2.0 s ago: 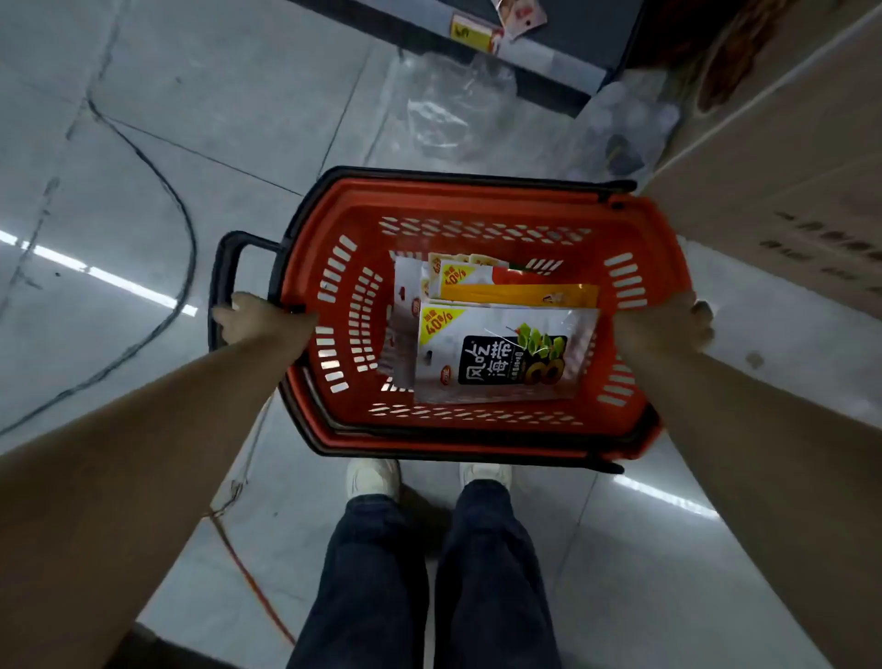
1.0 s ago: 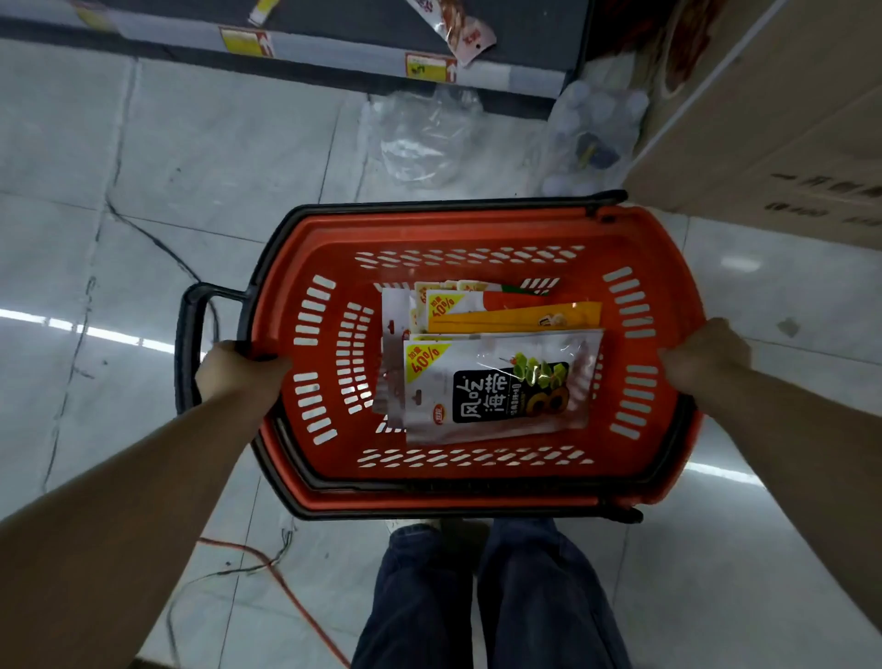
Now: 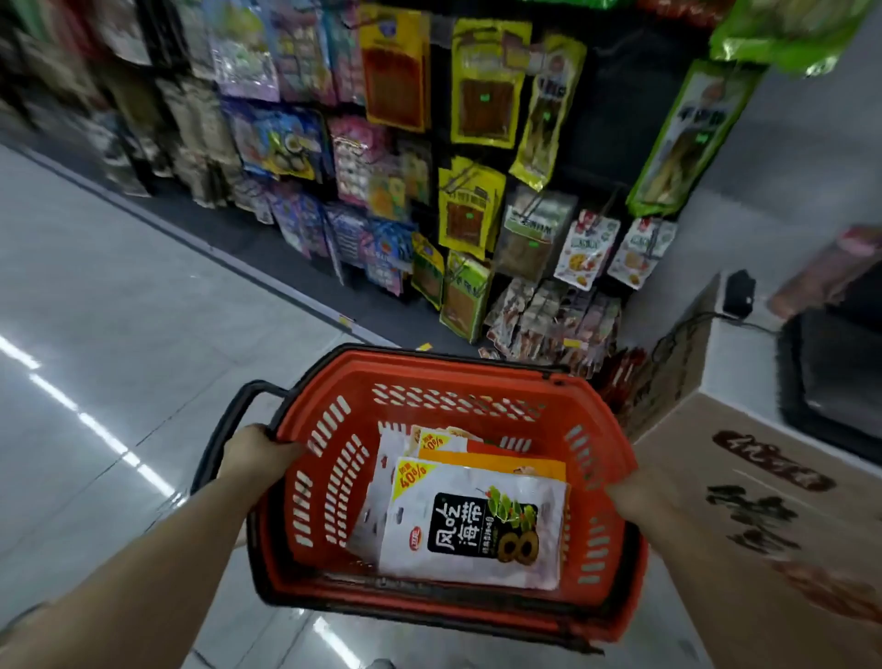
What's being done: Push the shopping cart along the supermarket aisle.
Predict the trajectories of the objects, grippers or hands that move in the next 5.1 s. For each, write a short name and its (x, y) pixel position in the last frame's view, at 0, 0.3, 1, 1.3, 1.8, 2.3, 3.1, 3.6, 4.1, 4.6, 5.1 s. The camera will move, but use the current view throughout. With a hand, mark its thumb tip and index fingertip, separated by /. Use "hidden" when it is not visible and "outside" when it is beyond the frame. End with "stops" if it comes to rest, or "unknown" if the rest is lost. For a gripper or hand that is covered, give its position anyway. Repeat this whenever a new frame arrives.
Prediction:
red shopping basket: (448, 497) (357, 476) outside outside outside outside outside outside outside outside outside
white seaweed snack bag: (473, 524) (390, 504) outside outside outside outside outside outside outside outside outside
yellow snack bag: (496, 465) (415, 438) (7, 280) outside outside outside outside outside outside outside outside
left hand: (305, 450)/(291, 451) (167, 480)/(150, 486) outside outside outside outside outside outside outside outside outside
right hand: (592, 482)/(609, 491) (497, 436)/(520, 425) (123, 242)/(147, 235) outside outside outside outside outside outside outside outside

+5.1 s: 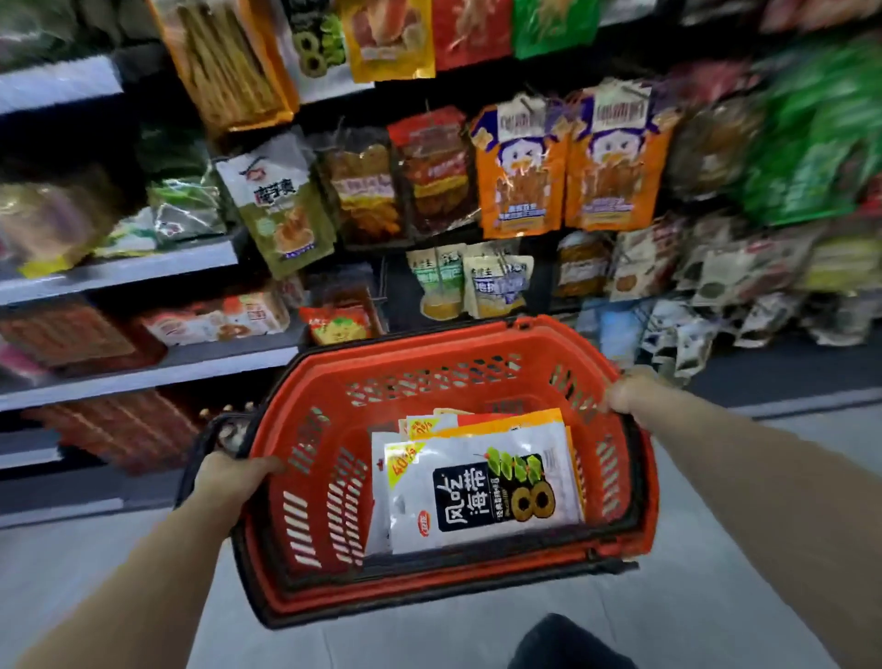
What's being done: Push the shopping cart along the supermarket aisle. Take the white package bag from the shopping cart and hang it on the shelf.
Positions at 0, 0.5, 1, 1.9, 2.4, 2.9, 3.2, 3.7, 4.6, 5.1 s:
red shopping basket: (444, 469) (493, 470) (494, 479) (499, 497) stops
white seaweed snack bag: (482, 486) (521, 490) (511, 496) (513, 514) (512, 517) (508, 521) (500, 499) (509, 499) (468, 265) (441, 44)
yellow snack bag: (496, 423) (526, 452) (513, 470) (516, 493) (546, 483) stops
left hand: (291, 467)/(266, 463) (378, 463)/(361, 469) (411, 481)/(396, 485) (431, 504)/(412, 506) (481, 543)/(471, 533) (489, 547)/(479, 554) (492, 511)/(483, 510) (492, 507)/(494, 508) (436, 271)/(440, 272) (375, 24)/(382, 34)
right hand: (599, 409)/(612, 402) (617, 437)/(632, 439) (584, 467)/(597, 468) (573, 491)/(588, 490) (531, 490)/(518, 486) (516, 501)/(508, 500) (516, 488)/(514, 489) (533, 496)/(529, 495) (501, 258)/(502, 262) (487, 4)/(490, 15)

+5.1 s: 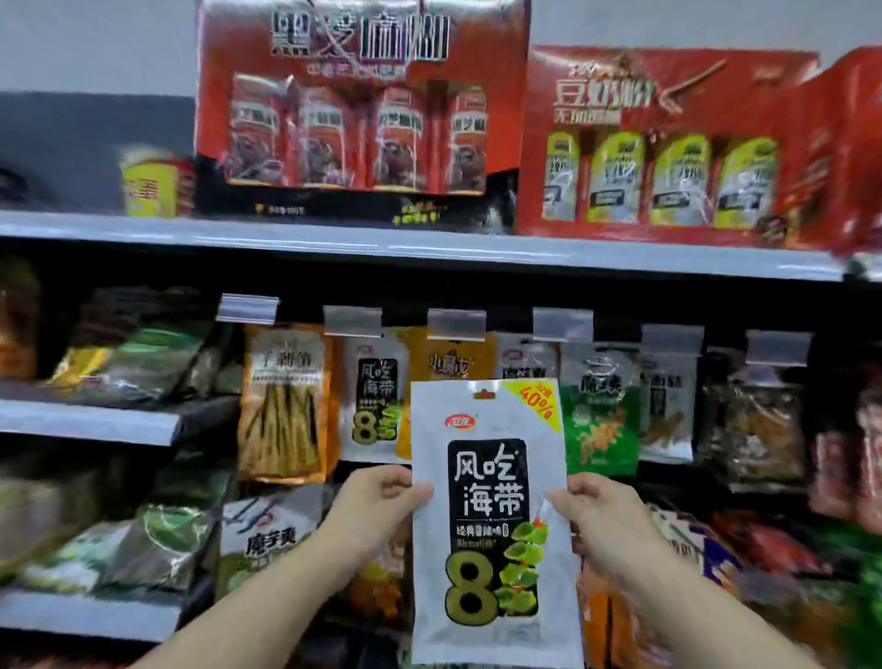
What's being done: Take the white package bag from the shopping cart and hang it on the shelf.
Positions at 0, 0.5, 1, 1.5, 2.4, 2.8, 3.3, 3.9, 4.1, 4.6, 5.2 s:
white seaweed snack bag: (493, 524) (402, 503) (345, 430) (351, 418) (368, 401) stops
left hand: (428, 488)/(433, 502) (344, 472)/(348, 482) (302, 392)/(305, 402) (311, 382)/(308, 399) (332, 374)/(333, 382) (317, 396)/(307, 399) (318, 581)/(294, 585) outside outside outside outside
right hand: (546, 495)/(550, 512) (450, 468)/(462, 487) (392, 405)/(394, 421) (395, 397)/(393, 410) (405, 392)/(403, 397) (413, 412)/(417, 418) (422, 567)/(435, 561) outside outside outside outside

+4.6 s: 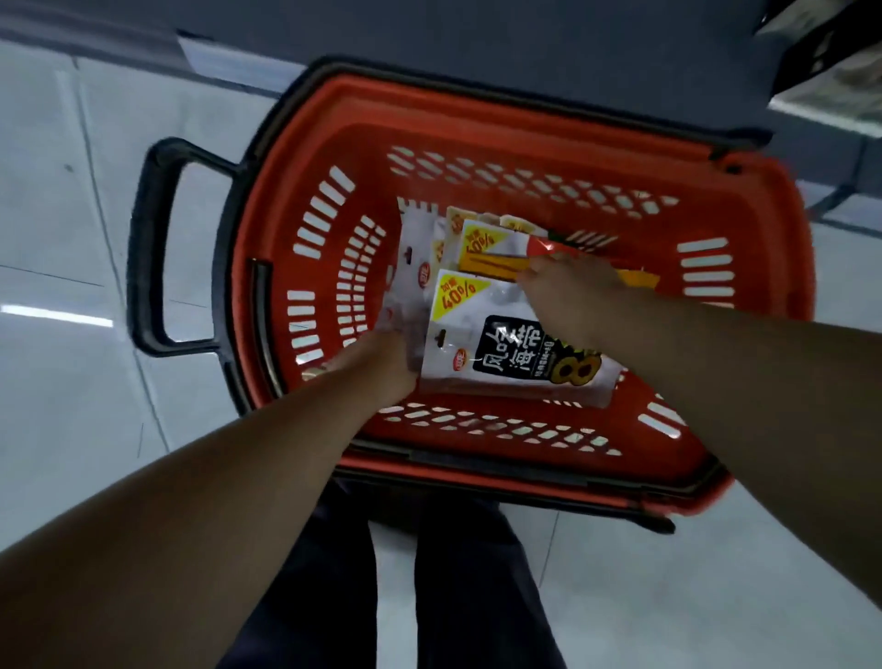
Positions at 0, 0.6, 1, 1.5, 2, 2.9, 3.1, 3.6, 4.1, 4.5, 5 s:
white seaweed snack bag: (521, 342) (539, 294) (566, 294) outside hidden hidden hidden hidden hidden hidden hidden
left hand: (411, 365)/(403, 322) (469, 311)/(469, 291) (491, 293)/(485, 296) outside unknown
right hand: (542, 292)/(527, 281) (585, 256)/(587, 270) (639, 264)/(634, 287) outside unknown

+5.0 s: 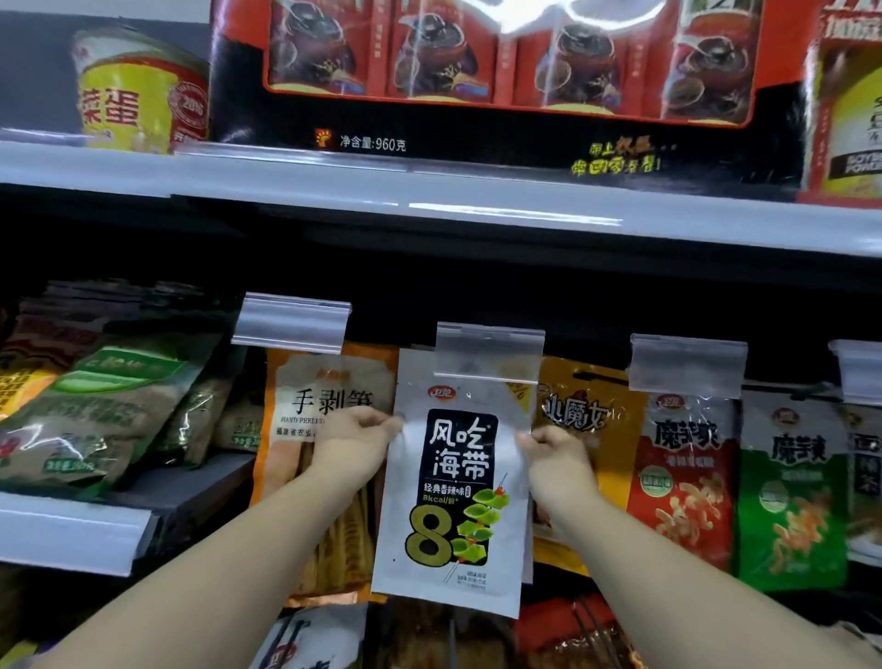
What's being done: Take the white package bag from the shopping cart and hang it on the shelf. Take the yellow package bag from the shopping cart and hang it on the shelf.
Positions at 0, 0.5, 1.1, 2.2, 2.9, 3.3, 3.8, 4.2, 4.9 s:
yellow snack bag: hidden hidden hidden hidden hidden outside outside outside (614, 584)
left hand: (401, 413)/(400, 424) (408, 426)/(394, 433) outside unknown
right hand: (518, 431)/(514, 448) (548, 458)/(559, 465) outside unknown

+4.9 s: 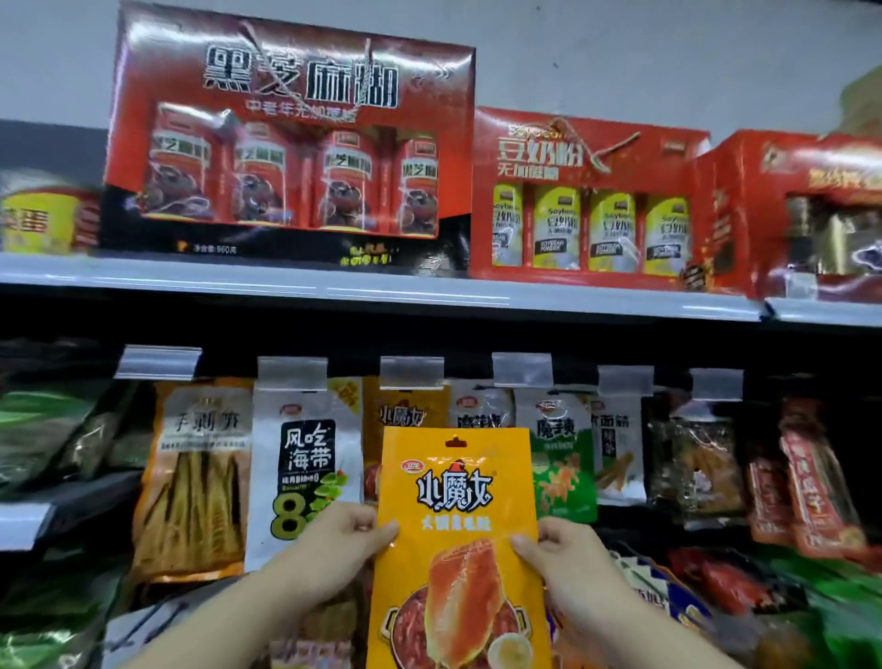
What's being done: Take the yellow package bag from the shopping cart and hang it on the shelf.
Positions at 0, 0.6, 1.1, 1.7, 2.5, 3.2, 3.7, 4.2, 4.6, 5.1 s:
yellow snack bag: (458, 552) (423, 493) (408, 487) (399, 494) (403, 473) (403, 473) hidden hidden hidden hidden
left hand: (404, 520)/(390, 557) (365, 433)/(360, 465) (365, 432)/(370, 456) (368, 434)/(366, 452) (338, 450)/(334, 466) outside outside unknown
right hand: (508, 540)/(505, 556) (460, 447)/(453, 460) (450, 444)/(448, 460) (440, 443)/(440, 456) (454, 458)/(457, 461) outside outside outside outside outside

